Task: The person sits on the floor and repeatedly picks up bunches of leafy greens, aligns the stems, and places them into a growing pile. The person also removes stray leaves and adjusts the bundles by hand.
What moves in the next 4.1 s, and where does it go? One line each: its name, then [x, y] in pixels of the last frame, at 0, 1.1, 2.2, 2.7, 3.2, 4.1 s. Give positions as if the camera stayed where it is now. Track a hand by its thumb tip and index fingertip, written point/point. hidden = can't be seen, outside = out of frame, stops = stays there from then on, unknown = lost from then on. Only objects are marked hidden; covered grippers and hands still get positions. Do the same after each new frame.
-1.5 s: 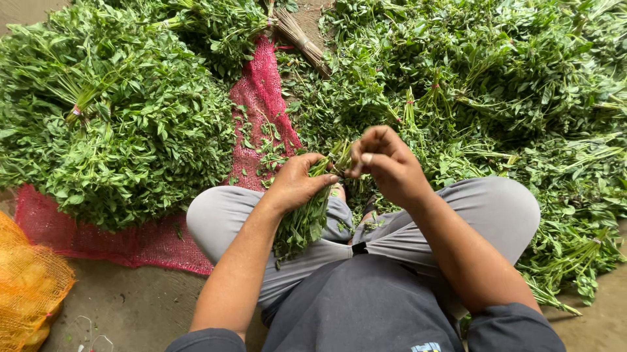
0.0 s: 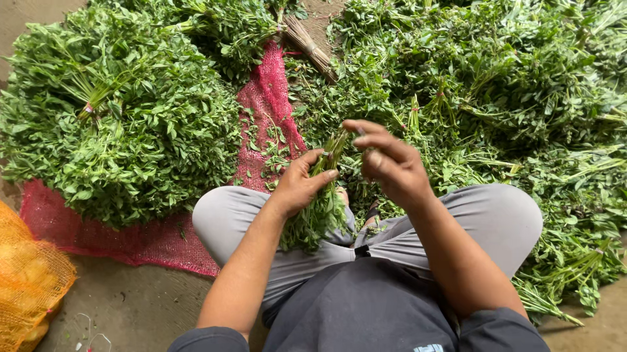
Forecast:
bunch of leafy greens: [316, 203] [311, 195] [336, 201] [322, 195] hidden hidden
left hand: [335, 171]/[337, 154] [327, 170]/[331, 156] [350, 176]/[351, 168] [325, 161]/[326, 155] [242, 100]/[235, 90] [254, 117]/[251, 106]
right hand: [376, 161]/[365, 157] [403, 153]/[387, 152] [376, 184]/[371, 181] [348, 199]/[349, 179] [600, 166]/[596, 159] [594, 213]/outside

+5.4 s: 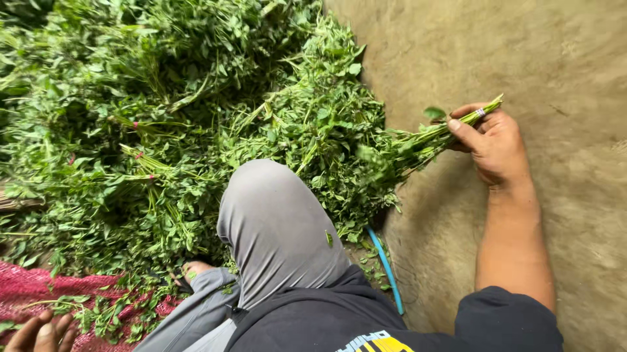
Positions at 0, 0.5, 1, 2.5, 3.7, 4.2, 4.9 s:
bunch of leafy greens: [416, 147] [287, 127] [83, 290] [144, 287] [140, 286] [127, 278] outside
red-tied bunch of greens: hidden hidden hidden [327, 170] [207, 104] [244, 92] hidden
left hand: [45, 309]/[52, 302] [93, 286]/[58, 273] [69, 272]/[54, 259] [133, 292]/[119, 279] [119, 287]/[97, 279] [67, 308]/[41, 301] outside
right hand: [458, 125]/[457, 116] [307, 103]/[302, 92] [185, 109]/[169, 90] [335, 203]/[322, 183] [265, 140]/[258, 108] [270, 108]/[266, 79] [209, 66]/[214, 46]

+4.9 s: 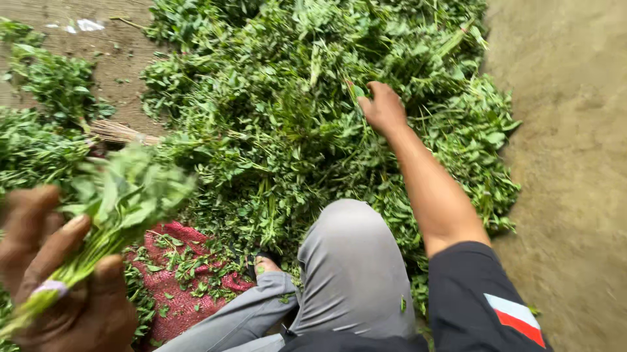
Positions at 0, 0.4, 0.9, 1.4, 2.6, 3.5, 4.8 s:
bunch of leafy greens: [113, 220] [224, 235] [274, 198] [299, 167] [107, 271] [41, 311] [66, 318]
bunch of leafy greens: [358, 103] [390, 90] [431, 99] hidden hidden hidden hidden
bunch of leafy greens: hidden hidden hidden hidden [365, 100] [228, 226] hidden
left hand: [102, 254]/[81, 229] [200, 218]/[195, 204] [264, 172]/[242, 156] [286, 132]/[280, 86] [32, 266]/[42, 265] [2, 312]/outside outside
right hand: [357, 96]/[368, 79] [425, 72]/[435, 62] [431, 89]/[431, 88] [291, 113]/[285, 98] [399, 88]/[400, 79] [228, 213]/[222, 202] [201, 220]/[198, 213]

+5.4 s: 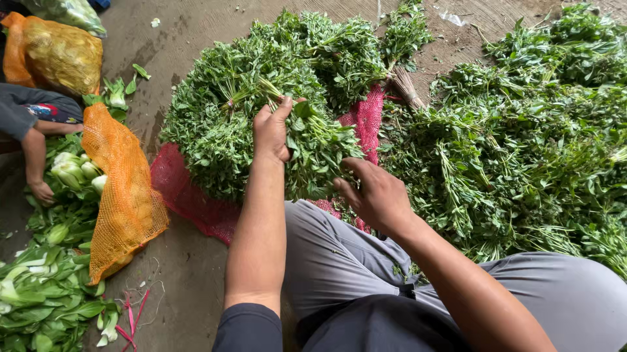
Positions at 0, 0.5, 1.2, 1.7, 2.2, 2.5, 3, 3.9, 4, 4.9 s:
bunch of leafy greens: [312, 142] [319, 142] [285, 132] [282, 121] [261, 144] [267, 153] [258, 139] [260, 138] [266, 141] [218, 160]
left hand: [288, 97]/[289, 99] [295, 94]/[297, 92] [239, 93]/[241, 102] [241, 97]/[246, 96] [210, 131]/[220, 118] [215, 120]/[230, 113] [188, 115]/[204, 109] [197, 106]/[210, 100] [204, 107]/[219, 102] [164, 113]/[182, 97]
right hand: [339, 182]/[348, 162] [356, 184]/[364, 187] [343, 178]/[355, 151] [359, 222]/[364, 223] [389, 203]/[388, 192] [324, 189]/[326, 169] [364, 235]/[363, 216] [365, 224]/[363, 213] [353, 198]/[356, 186] [364, 220]/[360, 204]

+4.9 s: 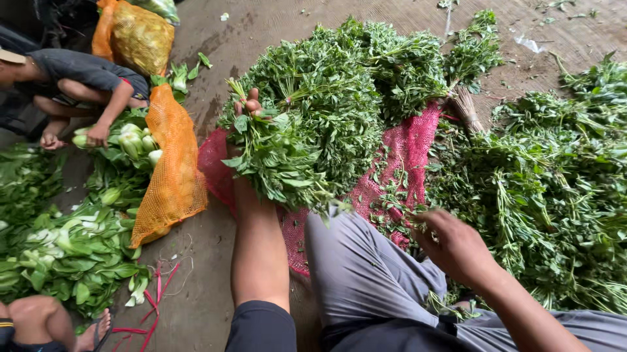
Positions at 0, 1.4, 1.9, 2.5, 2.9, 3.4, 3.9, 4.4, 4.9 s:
bunch of leafy greens: [274, 154] [303, 145] [325, 159] [344, 160] [346, 152] [348, 146] [354, 141] [411, 241] [412, 244]
left hand: [235, 103]/[254, 90] [258, 97]/[269, 91] [290, 105]/[305, 105] [303, 109]/[312, 108] [306, 104]/[314, 102] [306, 104]/[309, 103] [347, 114]/[349, 109] [435, 225]/[433, 210] [442, 233]/[435, 221]
right hand: [413, 239]/[411, 222] [412, 261]/[423, 259] [405, 199]/[403, 171] [412, 219]/[422, 219] [410, 194]/[403, 183] [406, 229]/[409, 215] [411, 238]/[418, 240] [442, 221]/[445, 213] [459, 230]/[463, 228]

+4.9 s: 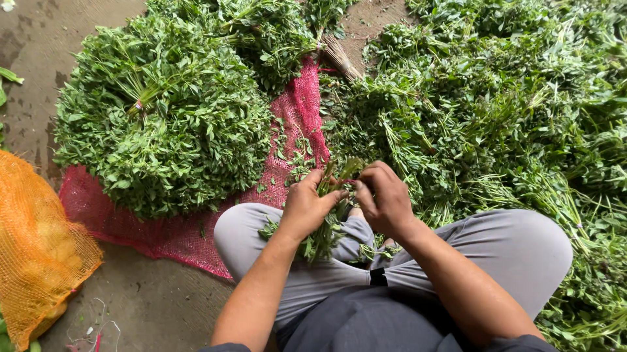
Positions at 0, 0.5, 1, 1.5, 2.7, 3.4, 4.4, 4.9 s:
bunch of leafy greens: [321, 215] [311, 217] [319, 213] [323, 217] [318, 213] [318, 210] [327, 204] [322, 199]
left hand: [344, 192]/[335, 183] [346, 190]/[340, 180] [334, 177]/[333, 170] [345, 191]/[346, 183] [328, 183]/[334, 175] [333, 181]/[333, 174] [353, 206]/[356, 198] [358, 200]/[361, 194]
right hand: [356, 185]/[359, 181] [374, 189]/[378, 182] [361, 186]/[354, 167] [388, 134]/[381, 134] [385, 176]/[377, 174] [371, 200]/[368, 201] [394, 186]/[378, 175] [400, 187]/[393, 189]

